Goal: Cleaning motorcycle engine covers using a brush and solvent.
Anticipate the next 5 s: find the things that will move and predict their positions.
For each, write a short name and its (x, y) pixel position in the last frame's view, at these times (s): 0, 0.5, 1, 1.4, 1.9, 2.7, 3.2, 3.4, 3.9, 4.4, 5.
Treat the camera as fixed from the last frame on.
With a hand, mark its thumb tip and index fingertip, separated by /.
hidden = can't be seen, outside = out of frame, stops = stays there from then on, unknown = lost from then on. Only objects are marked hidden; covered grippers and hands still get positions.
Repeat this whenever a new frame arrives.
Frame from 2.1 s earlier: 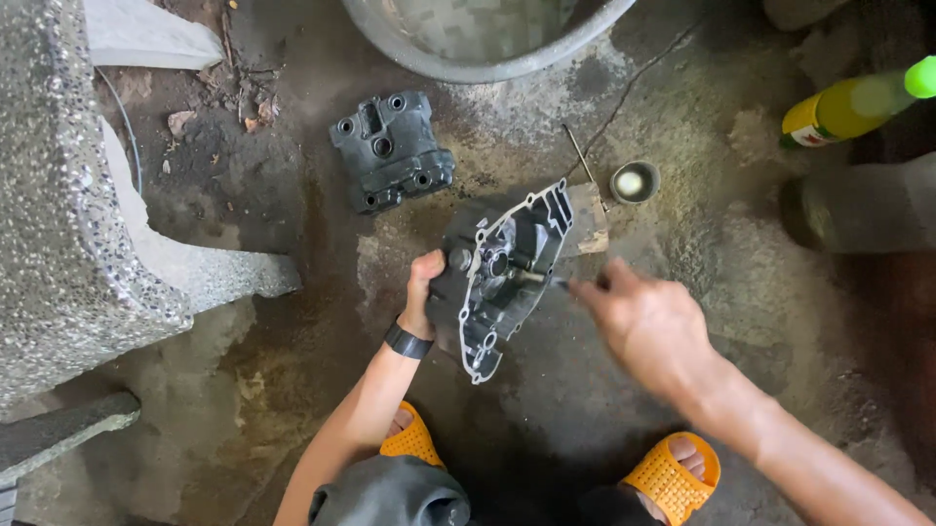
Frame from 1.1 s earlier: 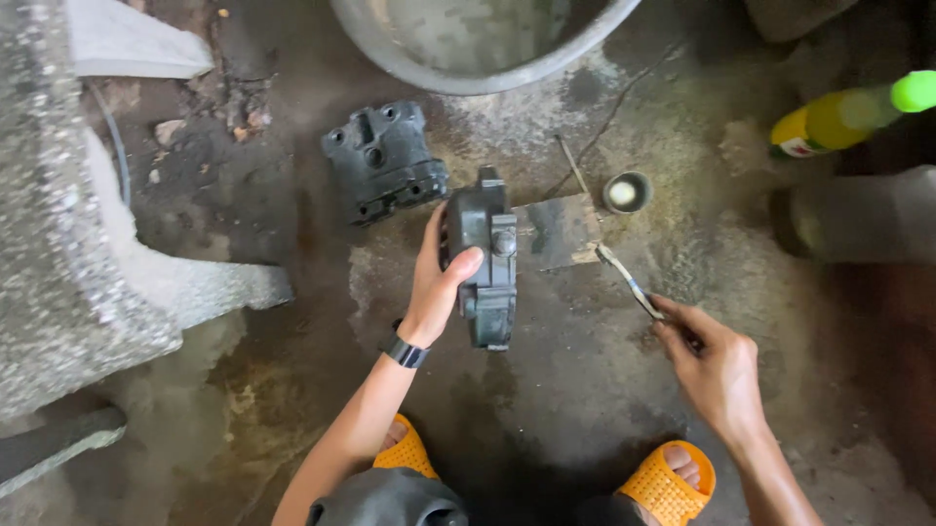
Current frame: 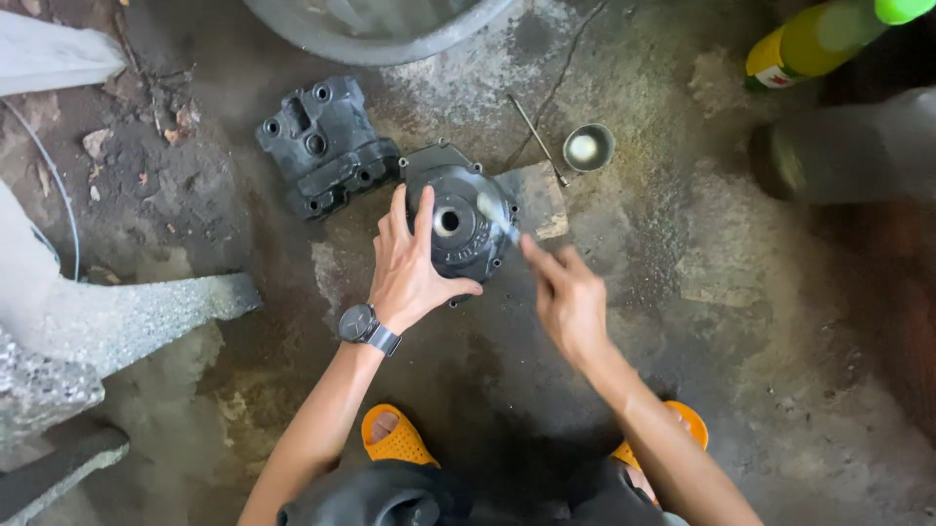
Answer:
black round engine side cover: (459, 225) (454, 215) (454, 214) (455, 220) (455, 215) (454, 214) (453, 218) (439, 218) (461, 213) stops
white and blue toothbrush: (513, 234) (509, 246) (502, 259) (484, 203) (466, 196) (464, 208) (491, 202) (519, 235) (528, 242) (516, 227) (524, 231)
left hand: (477, 292)/(423, 185) (478, 288)/(422, 179) (472, 289)/(420, 180) (475, 293)/(407, 189) (476, 288)/(399, 192) (475, 286)/(395, 201) (471, 285)/(397, 200) (465, 287)/(400, 184) (471, 281)/(433, 167) (473, 286)/(437, 173) (469, 287)/(436, 176)
right hand: (543, 279)/(527, 248) (547, 288)/(518, 257) (544, 285)/(516, 255) (521, 244)/(497, 217) (501, 231)/(478, 203) (505, 231)/(478, 200) (521, 232)/(501, 209) (552, 271)/(537, 244) (540, 270)/(536, 244) (526, 266)/(528, 242) (539, 284)/(533, 237)

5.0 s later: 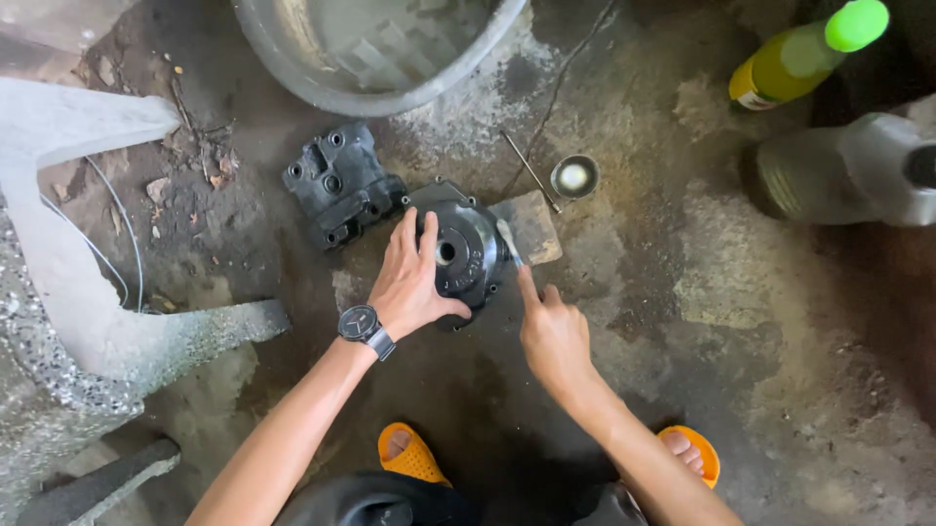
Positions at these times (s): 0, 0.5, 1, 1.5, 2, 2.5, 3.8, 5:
white and blue toothbrush: (518, 260) (538, 282) (526, 240) (531, 247) (515, 265) (517, 280) (577, 222) (508, 249)
right hand: (535, 312)/(526, 266) (558, 317)/(550, 280) (548, 257)/(537, 237) (556, 271)/(539, 250) (530, 307)/(523, 281) (527, 324)/(519, 294) (592, 244)/(585, 232) (531, 270)/(527, 248)

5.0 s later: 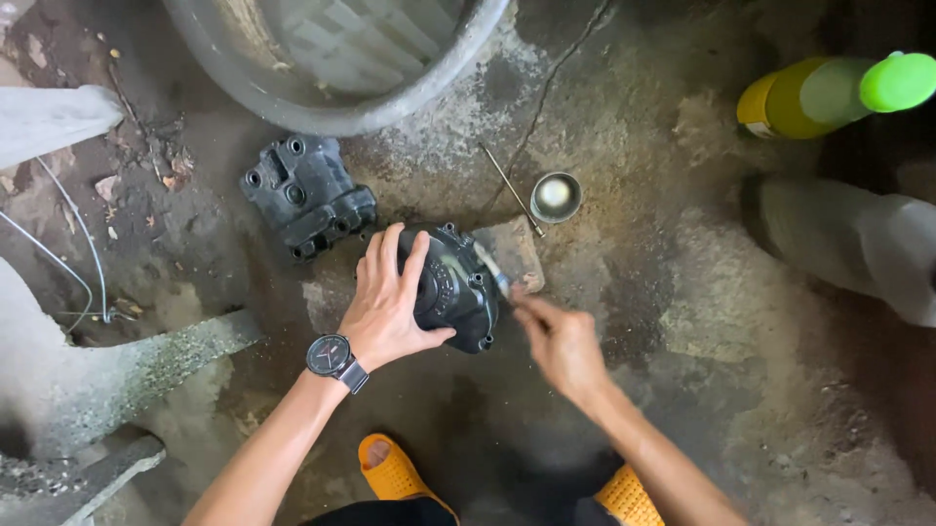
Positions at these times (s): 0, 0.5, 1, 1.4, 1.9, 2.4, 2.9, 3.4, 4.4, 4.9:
white and blue toothbrush: (502, 279) (520, 299) (505, 287) (501, 307) (488, 288) (510, 300) (519, 324) (511, 324) (509, 289) (563, 320)
left hand: (445, 334)/(421, 232) (448, 332)/(422, 232) (450, 334)/(419, 232) (452, 331)/(419, 232) (454, 332)/(425, 233) (457, 330)/(425, 233) (455, 330)/(424, 233) (457, 329)/(427, 231) (458, 328)/(424, 229) (416, 351)/(453, 249)
right hand: (526, 303)/(522, 278) (535, 324)/(522, 304) (522, 314)/(518, 292) (515, 328)/(511, 306) (510, 326)/(500, 295) (535, 336)/(526, 310) (530, 346)/(529, 321) (520, 353)/(522, 329) (523, 333)/(522, 311) (572, 358)/(570, 332)

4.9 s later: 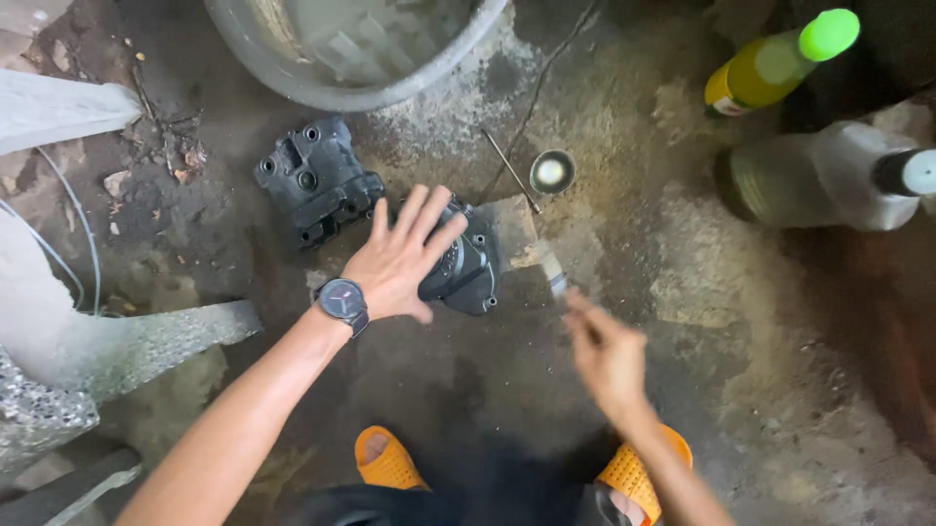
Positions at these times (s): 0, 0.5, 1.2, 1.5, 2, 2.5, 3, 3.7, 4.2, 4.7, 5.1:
black round engine side cover: (450, 256) (465, 243) (457, 236) (458, 235) (461, 235) (463, 234) (457, 233) (458, 233) (455, 232) (460, 232) (449, 228)
white and blue toothbrush: (559, 283) (582, 167) (493, 242) (502, 246) (513, 235) (510, 264) (489, 250) (467, 226) (476, 235) (455, 230) (457, 274)
left hand: (420, 320)/(458, 215) (443, 301)/(453, 196) (465, 290)/(430, 193) (468, 289)/(433, 191) (470, 290)/(435, 192) (472, 290)/(415, 199) (471, 293)/(408, 198) (465, 292)/(395, 209) (466, 294)/(391, 210) (465, 294)/(392, 211) (456, 284)/(382, 213)
right hand: (568, 319)/(565, 294) (606, 179)/(603, 181) (513, 296)/(503, 257) (530, 304)/(516, 261) (538, 284)/(527, 248) (542, 289)/(522, 256) (523, 290)/(502, 261) (488, 261)/(472, 234) (501, 271)/(480, 242) (490, 270)/(466, 243) (489, 302)/(460, 275)

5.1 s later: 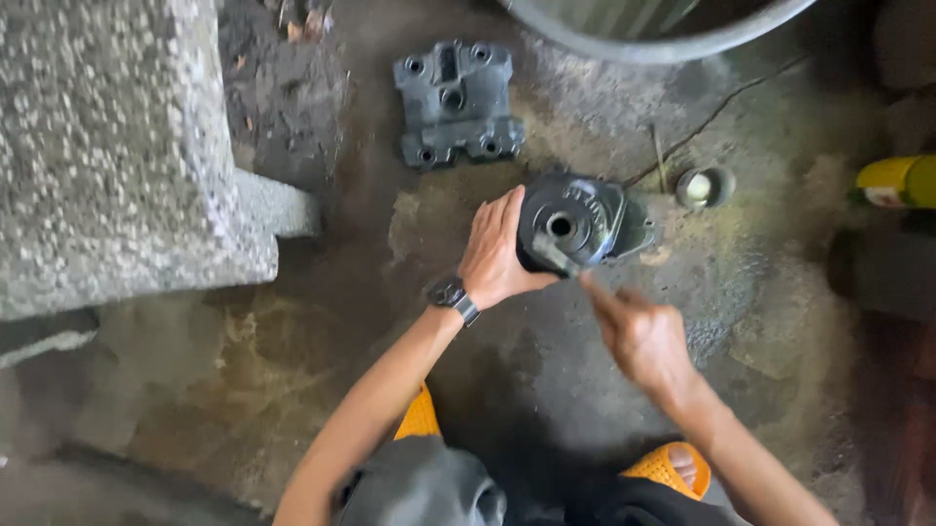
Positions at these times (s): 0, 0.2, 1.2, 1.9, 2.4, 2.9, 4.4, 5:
white and blue toothbrush: (572, 267) (564, 265) (673, 257) (715, 214) (641, 265) (624, 274) (634, 267) (605, 247)
left hand: (553, 276)/(517, 184) (553, 275)/(518, 182) (549, 278)/(523, 185) (577, 278)/(585, 171) (586, 274)/(576, 168) (587, 278)/(577, 173) stops
right hand: (595, 302)/(578, 269) (597, 305)/(582, 272) (672, 302)/(672, 270) (732, 235)/(727, 234) (659, 299)/(658, 277) (646, 300)/(640, 282) (647, 286)/(639, 275) (618, 255)/(624, 269)

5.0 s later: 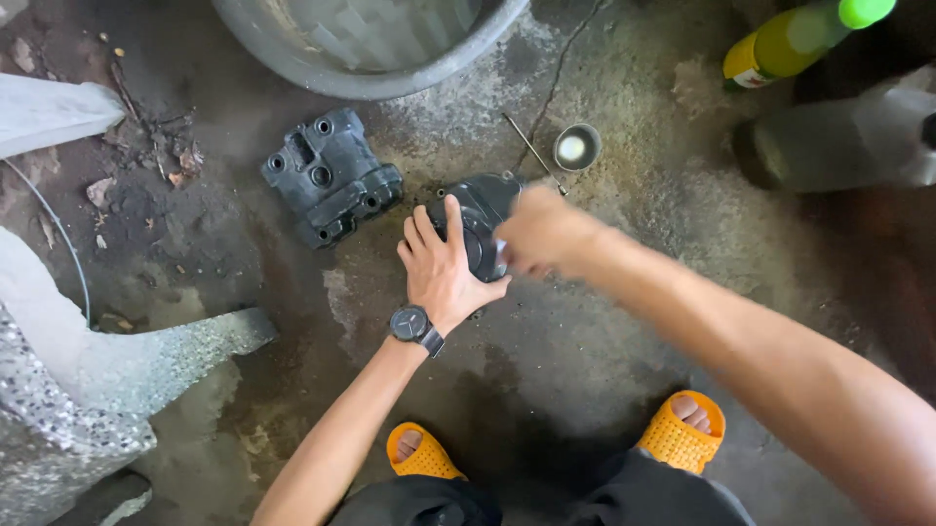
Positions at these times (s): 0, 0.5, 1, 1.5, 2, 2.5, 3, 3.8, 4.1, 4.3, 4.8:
black round engine side cover: (475, 231) (475, 230) (479, 226) (480, 227) (478, 229) (473, 235) (473, 221) (463, 278) (471, 288) (448, 285) (458, 290)
white and blue toothbrush: (502, 248) (515, 250) (514, 260) (520, 235) (515, 207) (531, 218) (556, 263) (561, 269) (554, 255) (632, 176) (603, 159)
left hand: (503, 280)/(446, 196) (505, 277)/(442, 197) (502, 276)/(444, 196) (503, 277)/(445, 195) (500, 278)/(441, 197) (497, 283)/(443, 199) (507, 265)/(430, 192) (478, 332)/(406, 213) (481, 340)/(421, 221) (449, 328)/(409, 223) (454, 335)/(417, 228)
right hand: (516, 252)/(530, 262) (518, 274)/(519, 250) (519, 281)/(520, 257) (528, 270)/(529, 244) (528, 244)/(529, 220) (539, 237)/(535, 213) (564, 294)/(565, 266) (585, 307)/(582, 268) (587, 293)/(576, 259) (652, 204)/(652, 183) (641, 186)/(637, 176)

